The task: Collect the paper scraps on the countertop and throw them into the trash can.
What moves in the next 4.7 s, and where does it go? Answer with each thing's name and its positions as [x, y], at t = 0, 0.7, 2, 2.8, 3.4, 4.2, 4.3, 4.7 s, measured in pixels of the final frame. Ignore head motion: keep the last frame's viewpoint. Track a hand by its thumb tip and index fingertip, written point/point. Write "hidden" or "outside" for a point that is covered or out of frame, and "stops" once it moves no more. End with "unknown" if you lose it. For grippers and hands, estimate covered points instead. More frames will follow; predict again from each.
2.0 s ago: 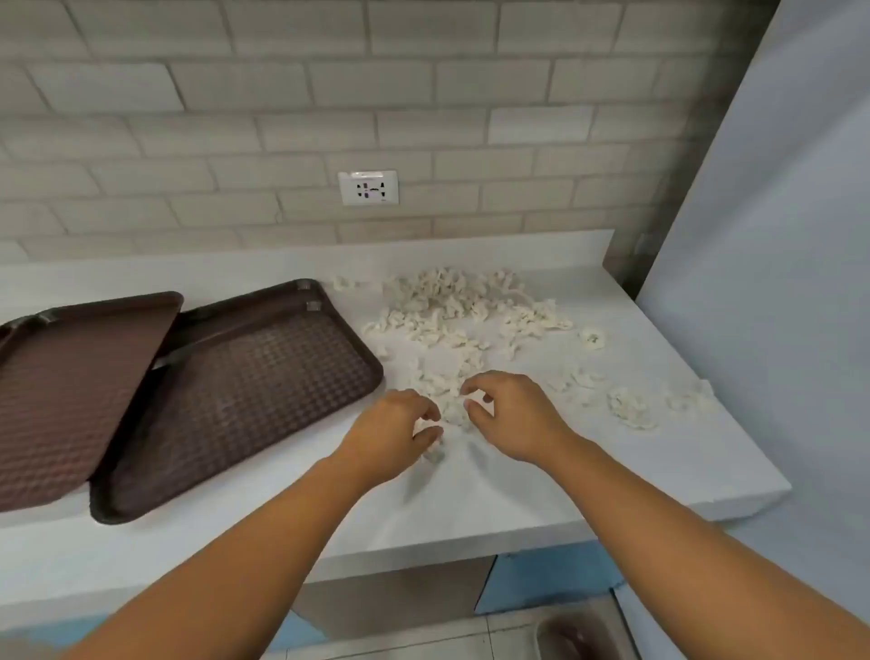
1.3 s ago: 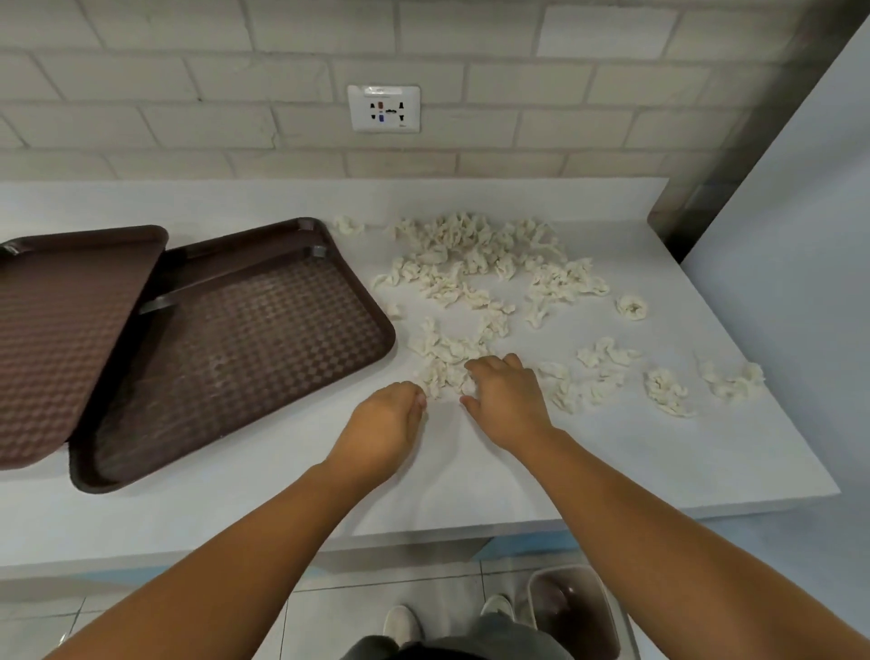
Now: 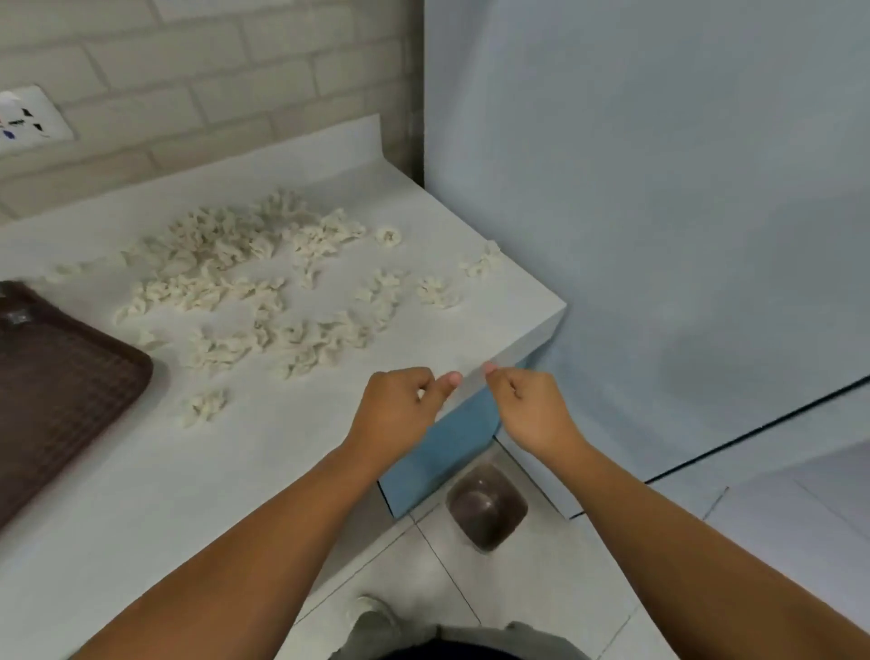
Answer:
crumpled white paper scrap: [421, 393] hidden hidden hidden [465, 499] stops
left hand: [457, 374]/[428, 411] [508, 482]/[496, 510] [465, 507]/[460, 510] [529, 471]/[523, 454] [536, 371]/[531, 347] [409, 247]/[411, 235] [407, 244]/[409, 232] [442, 238]/[443, 231]
right hand: [489, 364]/[512, 407] [553, 496]/[562, 526] [498, 519]/[498, 511] [545, 479]/[550, 452] [573, 383]/[569, 347] [468, 262]/[477, 242] [479, 256]/[476, 249] [502, 265]/[493, 258]

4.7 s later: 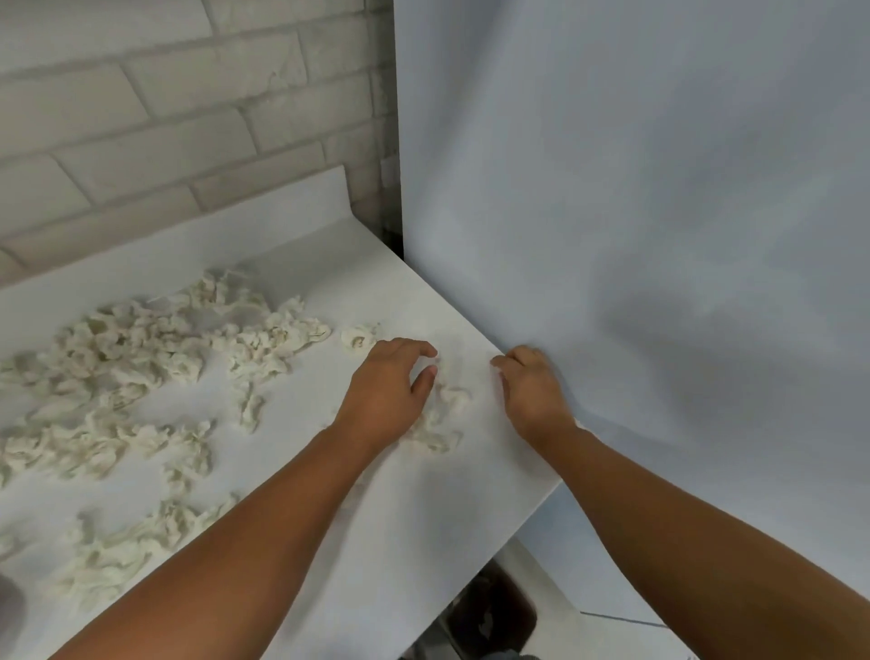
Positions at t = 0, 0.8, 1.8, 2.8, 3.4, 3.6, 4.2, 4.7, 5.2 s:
small white paper scrap: [453, 396] [487, 386] hidden [489, 633] hidden hidden hidden hidden hidden
left hand: [432, 366]/[433, 351] [482, 388]/[493, 385] [560, 634]/outside [478, 643]/[486, 611] [458, 637]/[459, 607] [456, 646]/[460, 615] [536, 651]/[534, 605] outside/[592, 597] [432, 544]/[433, 497]
right hand: [511, 380]/[498, 367] [568, 392]/[606, 443] [597, 650]/outside outside [498, 643]/[496, 631] [499, 648]/[509, 625] outside/[573, 622] [637, 651]/[631, 582] [503, 530]/[491, 486]

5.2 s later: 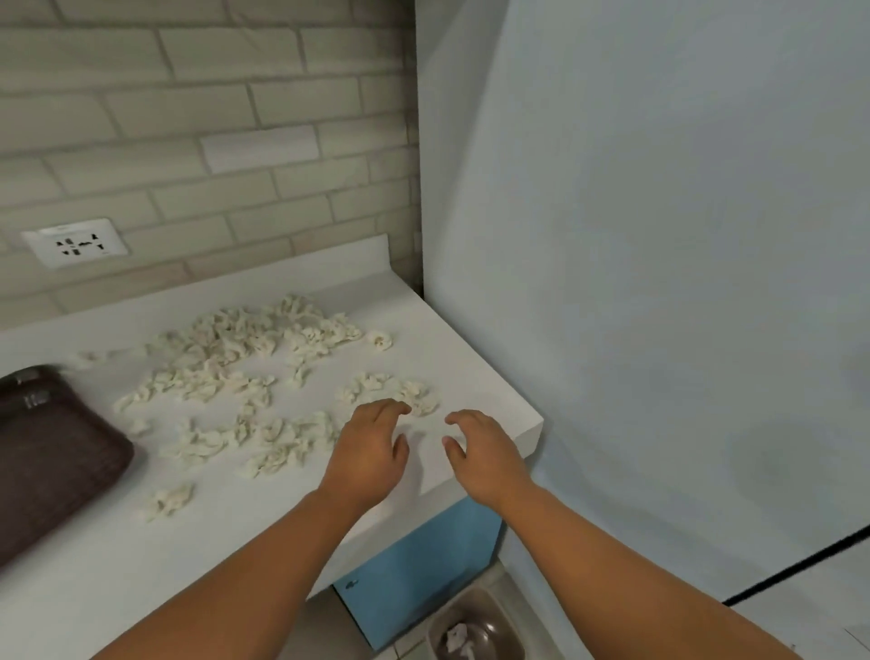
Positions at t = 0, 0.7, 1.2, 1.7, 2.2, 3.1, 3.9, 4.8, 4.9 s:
curled white paper scrap: [368, 385] [368, 385] [368, 385] [377, 389] [386, 349] hidden [471, 648] hidden hidden
left hand: [401, 436]/[405, 408] [321, 379]/[329, 360] [341, 372]/[349, 355] [371, 387]/[384, 384] [410, 338]/[383, 363] [504, 582]/[476, 612] [469, 653]/[473, 639] [468, 631]/[466, 610] [478, 625]/[476, 602]
right hand: [448, 435]/[447, 414] [376, 341]/[378, 323] [393, 339]/[380, 331] [399, 314]/[416, 335] [460, 339]/[483, 367] [555, 607]/[560, 653] outside outside outside/[519, 652]

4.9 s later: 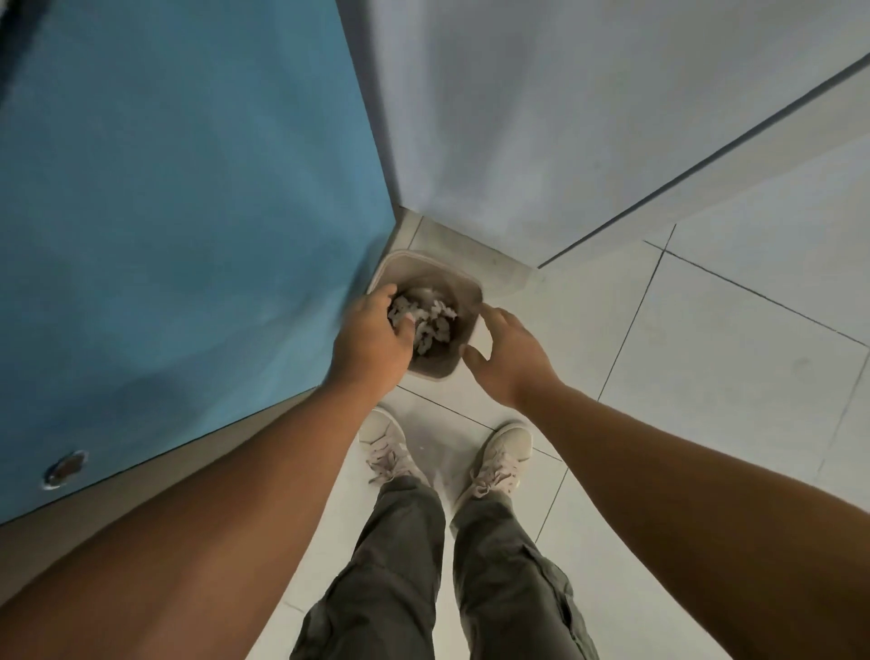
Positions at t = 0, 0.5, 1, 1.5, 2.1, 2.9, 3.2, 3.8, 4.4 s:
right hand: [464, 347]/[479, 302] outside unknown

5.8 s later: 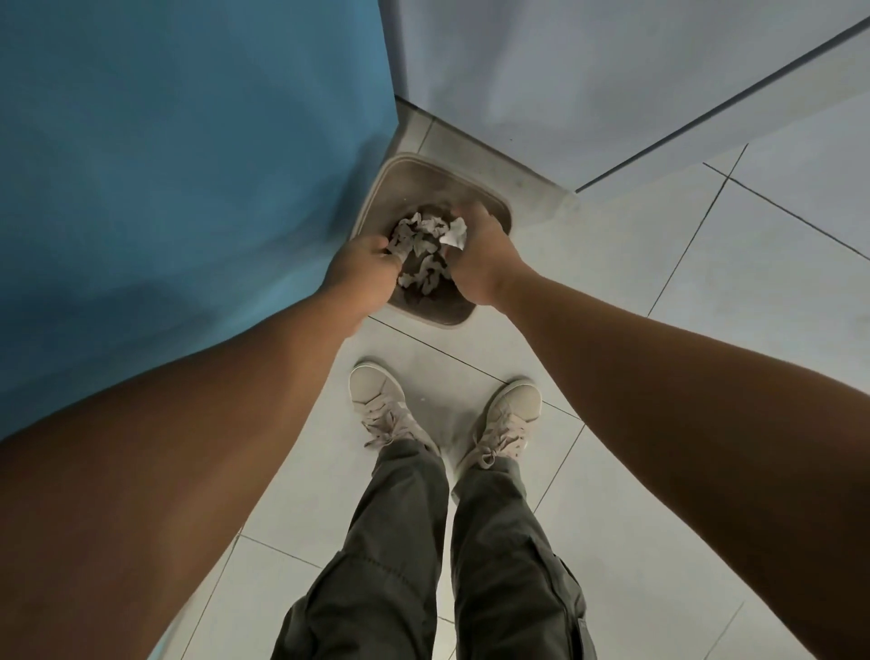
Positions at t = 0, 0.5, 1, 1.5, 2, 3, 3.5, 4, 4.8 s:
left hand: [399, 263]/[388, 247] [425, 193]/[424, 140] unknown
right hand: [450, 248]/[454, 213] [511, 256]/[512, 178] unknown

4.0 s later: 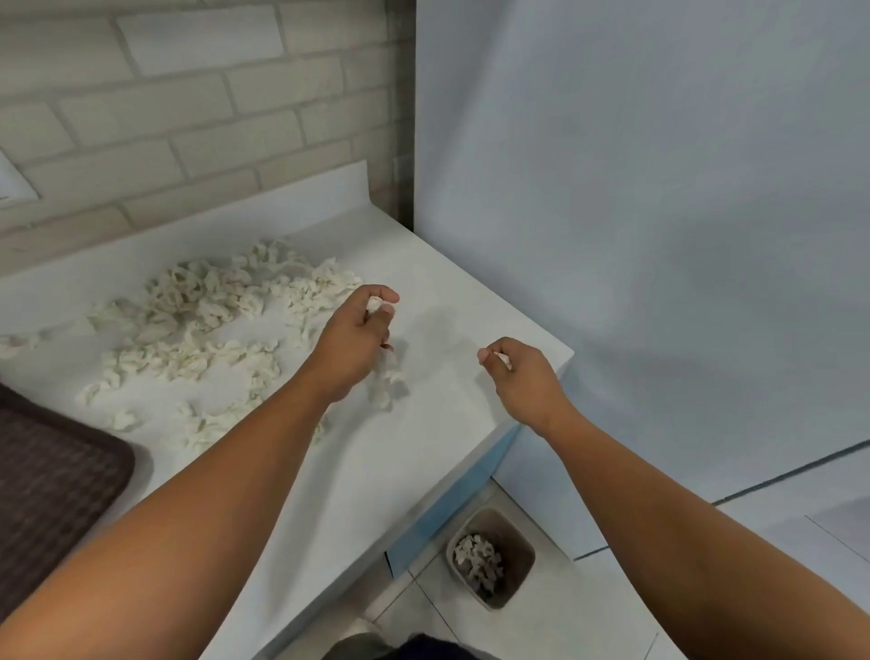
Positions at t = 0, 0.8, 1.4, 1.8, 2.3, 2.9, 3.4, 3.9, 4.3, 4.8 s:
twisted white paper piece: [502, 359] [582, 463] hidden hidden hidden hidden [501, 558] hidden hidden hidden
bunch of white paper scraps: [382, 340] [527, 414] [600, 464] [549, 494] [509, 533] [483, 559] hidden hidden hidden hidden
left hand: [387, 305]/[399, 304] [515, 305]/[526, 356] [665, 476]/[642, 482] [579, 488]/[571, 516] [502, 540]/[494, 564] [487, 557]/[484, 541] [474, 560]/[476, 551] [505, 549]/[509, 533] [560, 497]/[570, 467] [433, 440]/[435, 399]
right hand: [484, 348]/[484, 366] [545, 460]/[539, 420] [626, 494]/[628, 483] [601, 528]/[618, 555] [554, 546]/[559, 571] [520, 567]/[514, 576] [504, 565]/[502, 554] [534, 578]/[538, 553] [591, 520]/[594, 477] [488, 447]/[480, 405]

